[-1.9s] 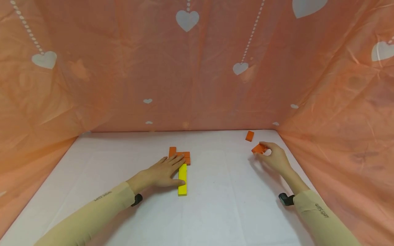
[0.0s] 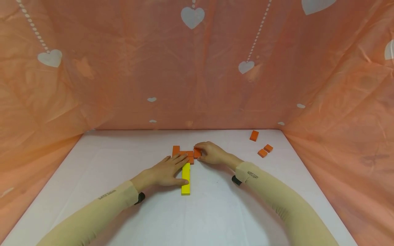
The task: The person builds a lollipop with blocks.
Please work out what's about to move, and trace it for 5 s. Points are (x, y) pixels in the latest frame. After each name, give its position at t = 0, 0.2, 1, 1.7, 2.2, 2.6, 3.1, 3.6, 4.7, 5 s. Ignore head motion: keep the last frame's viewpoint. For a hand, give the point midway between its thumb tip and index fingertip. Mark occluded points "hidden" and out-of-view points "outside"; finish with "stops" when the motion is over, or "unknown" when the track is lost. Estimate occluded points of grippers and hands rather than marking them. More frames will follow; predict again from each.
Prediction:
small orange square block: (268, 148) (268, 148) (268, 148) (268, 148) (268, 148) (268, 148) (268, 148) (268, 148) (220, 138) (205, 139)
right hand: (193, 153) (193, 153) (193, 153) (198, 146) (237, 140) (264, 143) (267, 147) (267, 148) (219, 138) (203, 139)

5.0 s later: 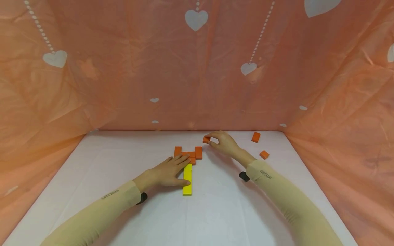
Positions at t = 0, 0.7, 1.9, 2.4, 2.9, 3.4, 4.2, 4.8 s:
small orange square block: (207, 140) (188, 146) (185, 149) stops
right hand: (205, 140) (186, 147) (184, 148) (188, 144) (219, 137) (251, 142) (264, 154) (263, 155)

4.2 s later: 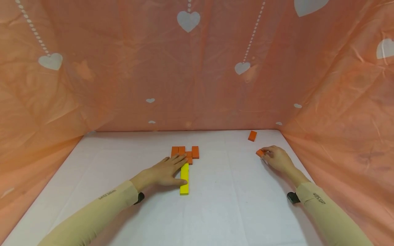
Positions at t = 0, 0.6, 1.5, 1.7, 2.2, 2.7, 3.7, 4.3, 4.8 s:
small orange square block: (260, 153) (260, 153) (242, 144) (233, 141) (210, 141) (194, 145) (188, 148) stops
right hand: (260, 152) (260, 153) (243, 144) (233, 141) (209, 141) (193, 145) (186, 148) stops

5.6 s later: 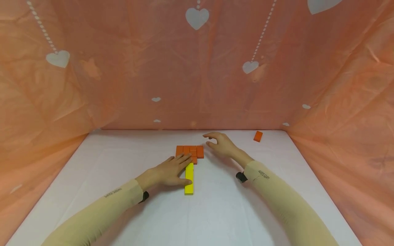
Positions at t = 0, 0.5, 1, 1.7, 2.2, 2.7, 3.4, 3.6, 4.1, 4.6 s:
orange rectangular block: (258, 137) (258, 136) (259, 135) (259, 135) (257, 136) (255, 137) (227, 130) (217, 130) (197, 136) (190, 141)
right hand: (203, 140) (239, 133) (254, 135) (253, 135) (255, 136) (254, 138) (228, 131) (218, 131) (197, 136) (190, 141)

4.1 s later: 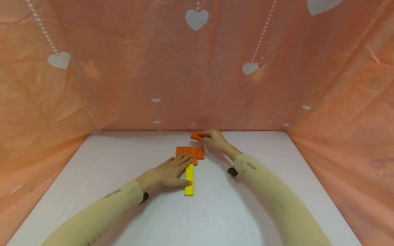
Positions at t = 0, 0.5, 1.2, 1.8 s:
orange rectangular block: (197, 137) (190, 142) (190, 145) (190, 145)
right hand: (197, 137) (190, 142) stops

